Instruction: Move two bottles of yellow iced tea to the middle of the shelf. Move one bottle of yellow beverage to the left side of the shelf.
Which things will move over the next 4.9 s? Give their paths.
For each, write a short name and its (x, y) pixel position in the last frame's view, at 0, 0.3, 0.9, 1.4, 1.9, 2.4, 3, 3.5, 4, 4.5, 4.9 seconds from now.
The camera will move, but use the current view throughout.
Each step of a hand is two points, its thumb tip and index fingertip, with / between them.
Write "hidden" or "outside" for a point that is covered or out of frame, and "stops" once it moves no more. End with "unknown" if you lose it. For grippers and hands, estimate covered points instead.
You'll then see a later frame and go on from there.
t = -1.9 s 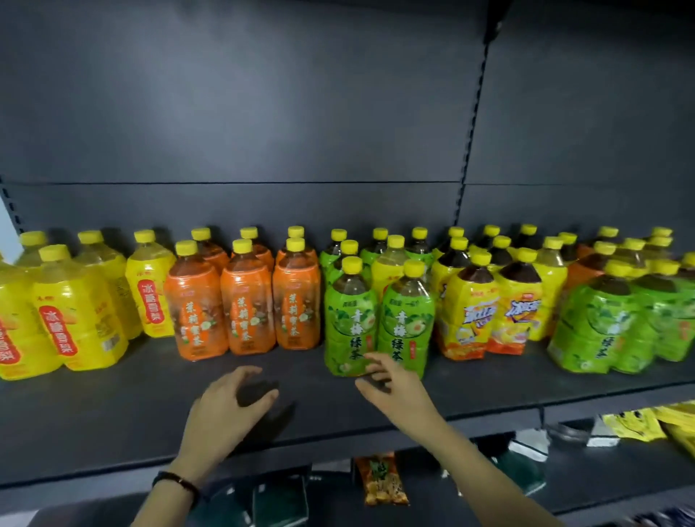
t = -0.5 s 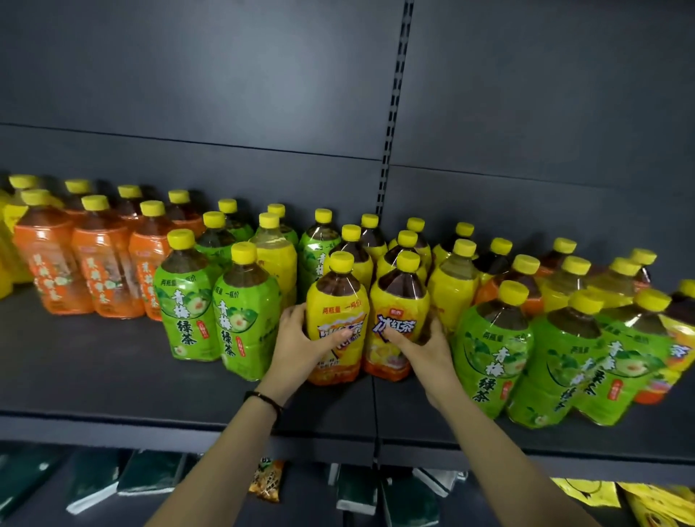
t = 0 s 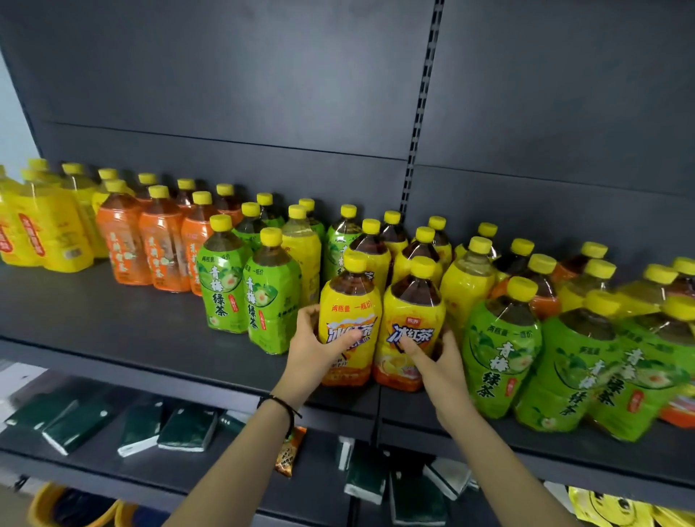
yellow-label iced tea bottle: (350, 324) (363, 317) stops
yellow-label iced tea bottle: (410, 328) (423, 323) (417, 320) stops
green plum tea bottle: (271, 296) (271, 296) (272, 296) (210, 313) (175, 296) (169, 295) (205, 308) (287, 286) stops
yellow pear drink bottle: (301, 252) (301, 252) (301, 252) (301, 252) (296, 264) (300, 276) (291, 330) (326, 346) (322, 345) (217, 327) (77, 288)
left hand: (361, 333)/(327, 309) (340, 300)/(322, 305) (299, 307)/(243, 269) (241, 322)/(172, 288) (204, 312)/(141, 271) (181, 310)/(144, 265) (211, 340)/(192, 305) (302, 311)/(265, 288) (297, 392)/(300, 329) (206, 372)/(205, 317) (61, 318)/(66, 285)
right hand: (400, 335)/(425, 313) (414, 327)/(444, 311) (409, 323)/(446, 312) (351, 386)/(361, 376) (271, 267)/(317, 252) (273, 269)/(319, 261) (253, 335)/(316, 297) (288, 354)/(356, 315) (285, 358)/(345, 312) (193, 342)/(234, 299) (116, 339)/(134, 317)

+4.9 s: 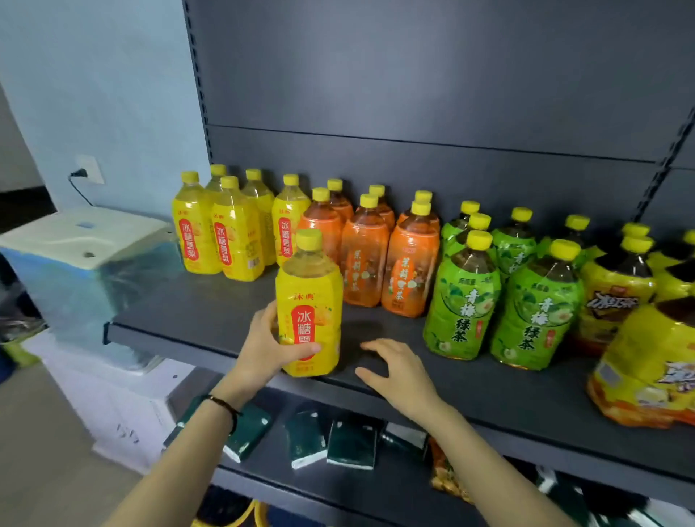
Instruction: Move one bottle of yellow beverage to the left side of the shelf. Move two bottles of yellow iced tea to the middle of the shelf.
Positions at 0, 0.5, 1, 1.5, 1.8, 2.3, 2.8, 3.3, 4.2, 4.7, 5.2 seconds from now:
yellow-label iced tea bottle: (649, 364) (649, 364) (649, 364) (649, 364) (649, 364) (649, 364) (649, 364) (649, 364) (603, 327) (625, 331) (645, 334)
green plum tea bottle: (540, 309) (540, 309) (540, 309) (540, 309) (540, 309) (540, 309) (529, 289) stops
yellow pear drink bottle: (308, 308) (263, 256) (277, 238) (280, 246) stops
left hand: (322, 345)/(298, 304) (271, 281)/(238, 258) (282, 260)/(255, 245) (300, 330)/(295, 320) (429, 395)/(429, 375) (562, 368)/(513, 319) (550, 320)/(498, 274) (589, 345)/(540, 302) (618, 365)/(576, 312) (645, 369)/(595, 314) (690, 341)/(625, 285)
right hand: (356, 365)/(360, 340) (342, 357)/(349, 338) (340, 358)/(354, 337) (397, 358)/(398, 344) (533, 415)/(544, 378) (652, 394)/outside (633, 381)/outside (662, 379)/outside (694, 377)/outside outside outside

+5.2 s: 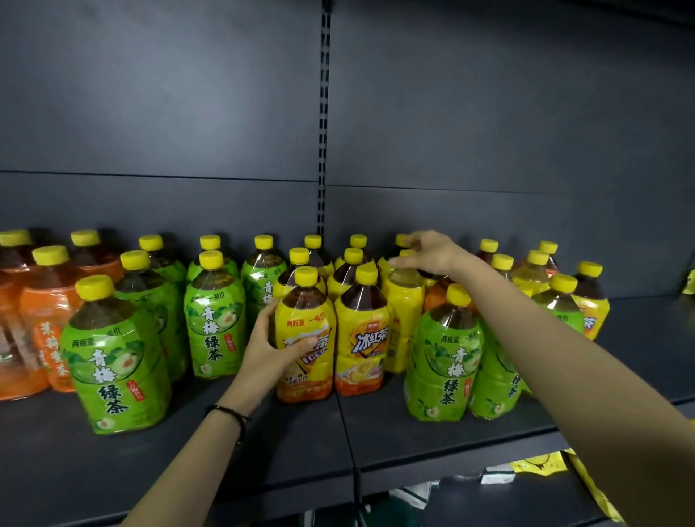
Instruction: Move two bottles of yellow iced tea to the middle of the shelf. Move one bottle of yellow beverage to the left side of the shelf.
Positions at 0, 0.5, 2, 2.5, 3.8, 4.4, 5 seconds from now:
yellow pear drink bottle: (404, 310) (405, 282) (229, 400) outside outside outside outside
left hand: (321, 340)/(285, 297) (322, 343)/(287, 300) (248, 444)/(223, 374) outside outside outside outside
right hand: (386, 263)/(402, 243) (396, 226)/(405, 232) (240, 372)/(240, 325) outside outside outside outside

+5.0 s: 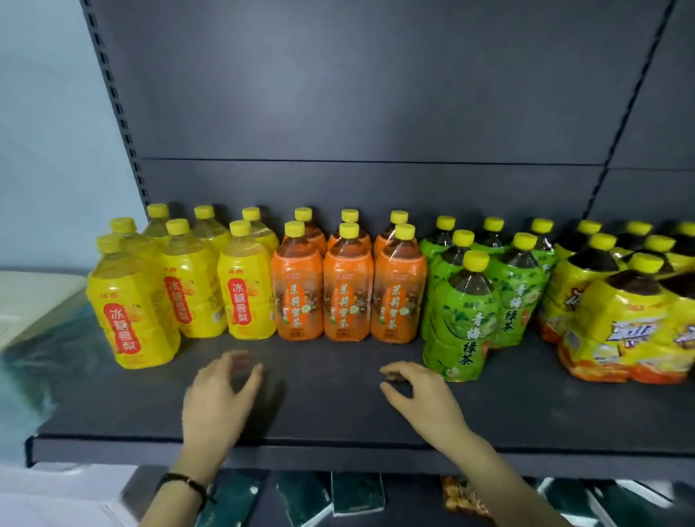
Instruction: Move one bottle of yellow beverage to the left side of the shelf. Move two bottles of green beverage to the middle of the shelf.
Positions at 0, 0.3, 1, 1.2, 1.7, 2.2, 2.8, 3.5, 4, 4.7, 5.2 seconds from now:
yellow-label iced tea bottle: (614, 324) (614, 324) (614, 324) (614, 324) (614, 324) (614, 324) (614, 324) (614, 324) (614, 324) (633, 325) (655, 327)
yellow-label iced tea bottle: (675, 331) (675, 331) (675, 331) (675, 331) (675, 331) (675, 331) (675, 331) (675, 331) (683, 321) outside outside
green plum tea bottle: outside outside outside outside outside outside (559, 347) (584, 306) stops
green plum tea bottle: outside outside outside outside outside outside (633, 361) (627, 360) (628, 358) (598, 361) (600, 363)
left hand: (262, 368)/(250, 357) (415, 397)/(397, 376) outside outside outside outside (589, 369)/(511, 321) (603, 359)/(558, 341) outside/(599, 323) (685, 388)/(564, 328) (683, 389)/(566, 328)
right hand: (381, 386)/(378, 371) (492, 399)/(483, 367) outside outside outside outside (645, 385)/(673, 336) (683, 371)/(653, 338) (664, 335)/outside (658, 331)/outside (651, 313)/(689, 272)

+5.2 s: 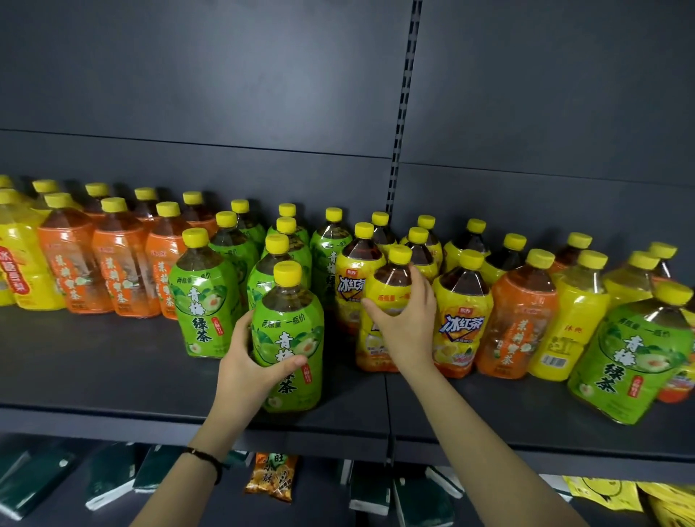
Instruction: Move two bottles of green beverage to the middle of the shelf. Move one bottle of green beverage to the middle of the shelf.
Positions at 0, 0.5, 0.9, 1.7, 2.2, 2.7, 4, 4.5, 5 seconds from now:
green plum tea bottle: (288, 340) (280, 339) (283, 334) (289, 336) (307, 335) (324, 330) (329, 281) (334, 265) (334, 265)
yellow-label iced tea bottle: (356, 277) (356, 277) (356, 277) (360, 281) (394, 271) (400, 259) stops
yellow-label iced tea bottle: (419, 259) (419, 259) (425, 267) (452, 264) stops
left hand: (308, 362)/(264, 305) (304, 364)/(257, 305) (306, 365)/(259, 302) (310, 355)/(260, 303) (329, 351)/(274, 320) (284, 333)/(264, 309) (264, 316)/(185, 287) (369, 326)/(348, 290) (401, 343)/(374, 318)
right hand: (365, 297)/(412, 261) (413, 214)/(420, 200) (408, 245)/(411, 238) (348, 240)/(347, 226) (392, 246)/(389, 234) (299, 345)/(346, 283) (323, 299)/(357, 258) (460, 329)/(473, 318) (629, 383)/(685, 370)

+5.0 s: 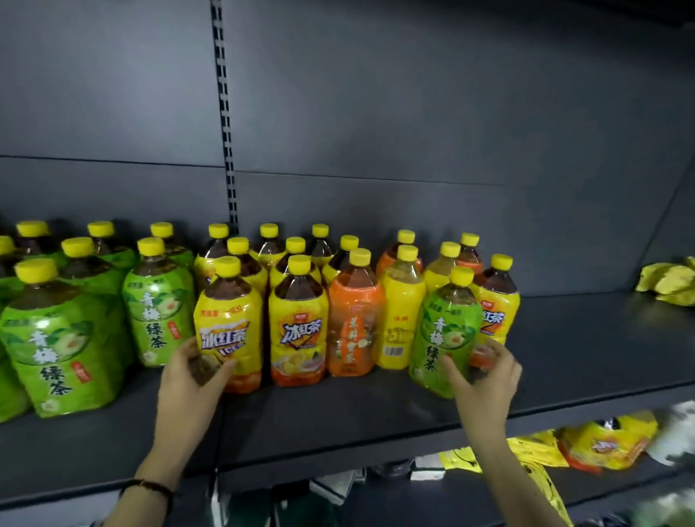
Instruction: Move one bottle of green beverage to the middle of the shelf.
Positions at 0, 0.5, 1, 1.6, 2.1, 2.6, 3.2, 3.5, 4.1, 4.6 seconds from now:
yellow-label iced tea bottle: (299, 325) (299, 325) (299, 325) (299, 325) (299, 325) (299, 325) (299, 325) (299, 325) (288, 326) (284, 326)
green plum tea bottle: (446, 334) (436, 347) (252, 371) (151, 360) (157, 334) (147, 335) (132, 331) stops
yellow-label iced tea bottle: (244, 272) (244, 272) (244, 272) (244, 272) (244, 272) (244, 272) (230, 276) (213, 275) stops
left hand: (234, 362)/(205, 339) (245, 358)/(205, 342) (265, 431)/(224, 366) (162, 413)/(108, 368) (169, 373)/(116, 348) (154, 379)/(111, 355) (155, 334)/(109, 298) (156, 332)/(108, 298) (159, 376)/(111, 349) (158, 375)/(113, 354)
right hand: (440, 360)/(479, 341) (433, 375)/(460, 336) (252, 406)/(277, 344) (230, 365)/(260, 329) (220, 368)/(262, 325) (225, 341)/(247, 317) (213, 254)/(226, 244) (206, 252)/(221, 244) (266, 267)/(291, 251) (284, 230)/(301, 226)

